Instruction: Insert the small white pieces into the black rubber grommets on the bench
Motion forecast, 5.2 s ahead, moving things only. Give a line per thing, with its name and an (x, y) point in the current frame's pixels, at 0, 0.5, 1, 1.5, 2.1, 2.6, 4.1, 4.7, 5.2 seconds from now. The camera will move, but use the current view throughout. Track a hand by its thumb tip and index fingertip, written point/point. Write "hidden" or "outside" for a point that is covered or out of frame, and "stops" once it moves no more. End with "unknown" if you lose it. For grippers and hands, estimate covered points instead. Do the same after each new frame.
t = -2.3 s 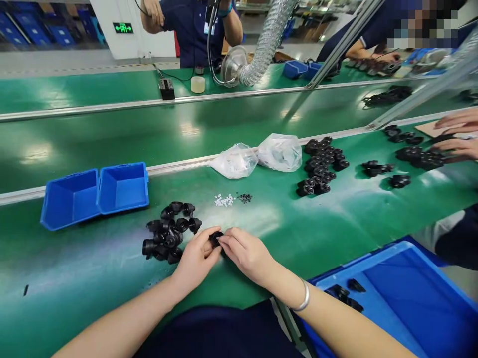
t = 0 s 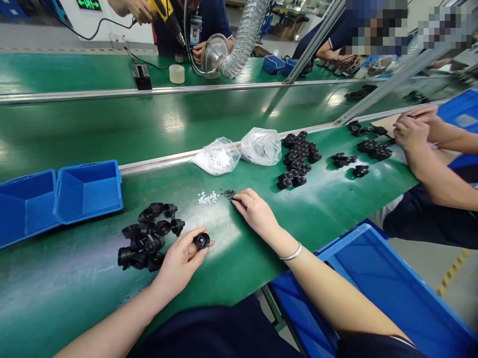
black rubber grommet: (202, 241) (202, 240) (201, 241) (202, 239) (203, 248) (278, 207) (366, 170) stops
black rubber grommet: (177, 227) (177, 227) (177, 227) (177, 227) (177, 227) hidden (201, 250) (200, 248) (202, 245)
left hand: (206, 249)/(206, 232) (208, 250)/(206, 231) (206, 250)/(205, 231) (203, 249)/(204, 230) (203, 247)/(207, 235) (202, 249)/(206, 229) (213, 253)/(213, 244) (212, 255)/(212, 239) (202, 256)/(207, 235)
right hand: (235, 201)/(233, 200) (235, 204)/(236, 208) (204, 240)/(202, 242) (211, 251)/(197, 239) (210, 257)/(199, 239) (277, 210)/(280, 206) (222, 199)/(222, 203) (223, 214)/(222, 218) (210, 252)/(205, 248)

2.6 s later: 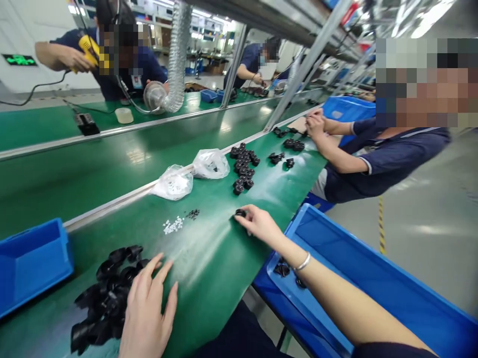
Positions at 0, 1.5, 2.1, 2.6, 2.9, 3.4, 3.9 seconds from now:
black rubber grommet: (240, 214) (290, 165) stops
black rubber grommet: hidden (169, 288) (167, 285) (171, 281) (171, 282) (170, 280) (170, 278)
left hand: (173, 285)/(172, 261) (182, 286)/(184, 274) (180, 288)/(181, 270) (176, 293)/(177, 267) stops
right hand: (236, 217)/(239, 213) (186, 224)/(187, 227) (187, 239)/(187, 243) (180, 285)/(175, 283) (180, 286)/(176, 285) (184, 268)/(178, 269) (196, 221)/(195, 223)

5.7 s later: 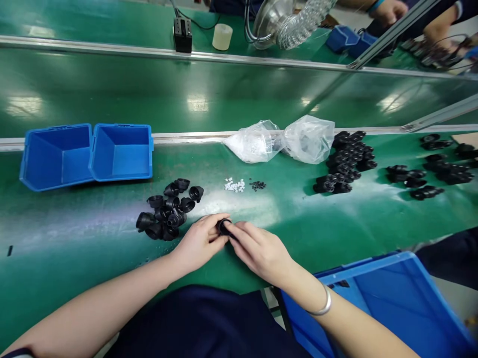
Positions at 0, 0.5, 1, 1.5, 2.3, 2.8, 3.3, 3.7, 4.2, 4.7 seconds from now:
black rubber grommet: (223, 227) (228, 235) (330, 215) hidden hidden hidden hidden hidden hidden hidden
black rubber grommet: hidden hidden hidden hidden (227, 234) (225, 233) (223, 225) (219, 224) (220, 224) (222, 221)
left hand: (227, 237)/(230, 217) (225, 232)/(231, 218) (222, 223)/(224, 201) (202, 212)/(218, 198) (238, 242)/(230, 230) (231, 223)/(236, 229) (235, 236)/(233, 218) (225, 233)/(229, 216) (222, 233)/(228, 214) (231, 231)/(230, 217)
right hand: (237, 240)/(227, 223) (231, 243)/(223, 226) (322, 218)/(327, 212) (367, 210)/(374, 202) (246, 190)/(245, 191) (247, 189)/(244, 191) (244, 208)/(241, 212) (231, 226)/(226, 228) (227, 226)/(225, 228) (256, 184)/(254, 185)

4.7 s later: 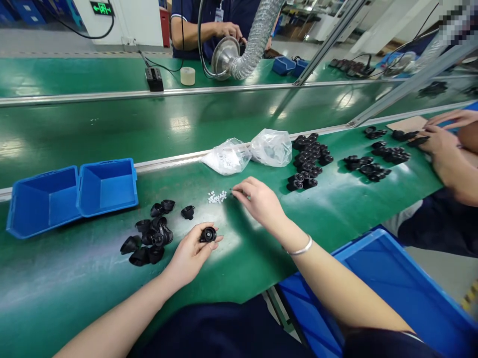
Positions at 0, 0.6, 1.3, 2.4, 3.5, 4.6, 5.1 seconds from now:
black rubber grommet: (208, 235) (211, 238) (211, 238) (216, 238) (213, 242) (320, 194) (350, 155)
black rubber grommet: (188, 212) (188, 212) (188, 212) (188, 212) (188, 212) (188, 212) (195, 225)
left hand: (216, 243)/(216, 230) (217, 245)/(213, 231) (213, 246)/(213, 231) (213, 248)/(215, 231) (214, 244)/(216, 235) (207, 229)/(199, 213) (205, 227)/(201, 215)
right hand: (232, 195)/(232, 196) (226, 202)/(227, 206) (219, 246)/(207, 237) (224, 249)/(208, 235) (231, 246)/(222, 228) (330, 201)/(332, 195) (285, 202)/(282, 197)

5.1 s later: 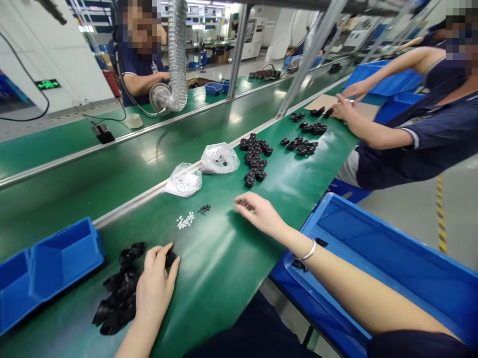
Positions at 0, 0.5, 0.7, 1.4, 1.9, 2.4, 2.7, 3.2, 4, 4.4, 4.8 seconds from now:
black rubber grommet: (170, 259) (181, 265) (183, 268) (183, 267) (186, 265) (187, 264) (186, 264) (188, 264) (187, 263) (177, 258) (167, 252)
left hand: (176, 258)/(172, 246) (188, 267)/(189, 255) (190, 270)/(191, 258) (188, 274)/(185, 257) (183, 277)/(186, 255) (187, 274)/(186, 255) (187, 273)/(187, 254) (187, 274)/(187, 254) (185, 274)/(186, 254) (171, 268)/(182, 247) (166, 261)/(168, 242)
right hand: (239, 205)/(237, 201) (196, 220)/(197, 222) (194, 218)/(196, 221) (189, 254)/(187, 259) (185, 270)/(185, 272) (194, 249)/(191, 251) (204, 219)/(206, 220) (191, 248)/(190, 250) (194, 270)/(178, 266) (195, 249)/(186, 248) (191, 256)/(184, 253)

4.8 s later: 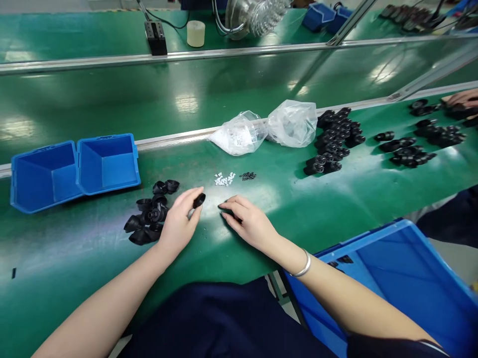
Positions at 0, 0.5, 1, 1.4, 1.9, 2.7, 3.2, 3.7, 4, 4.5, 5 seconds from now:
black rubber grommet: (199, 200) (193, 195) (186, 190) (201, 200) (204, 202) (215, 216) (215, 215) (212, 213) (211, 213) (214, 220) (222, 231)
left hand: (199, 208)/(206, 192) (198, 208)/(210, 194) (189, 199)/(186, 178) (202, 207)/(202, 189) (206, 208)/(205, 193) (218, 225)/(220, 207) (216, 225)/(220, 207) (214, 223)/(217, 204) (214, 225)/(217, 206) (216, 221)/(221, 212) (220, 228)/(222, 211)
right hand: (225, 214)/(218, 208) (215, 209)/(209, 206) (216, 210)/(210, 208) (239, 194)/(235, 195) (251, 200)/(250, 200) (224, 218)/(219, 217) (223, 222)/(216, 217) (224, 228)/(209, 212) (223, 228)/(209, 213) (225, 230)/(217, 210) (225, 235)/(218, 221)

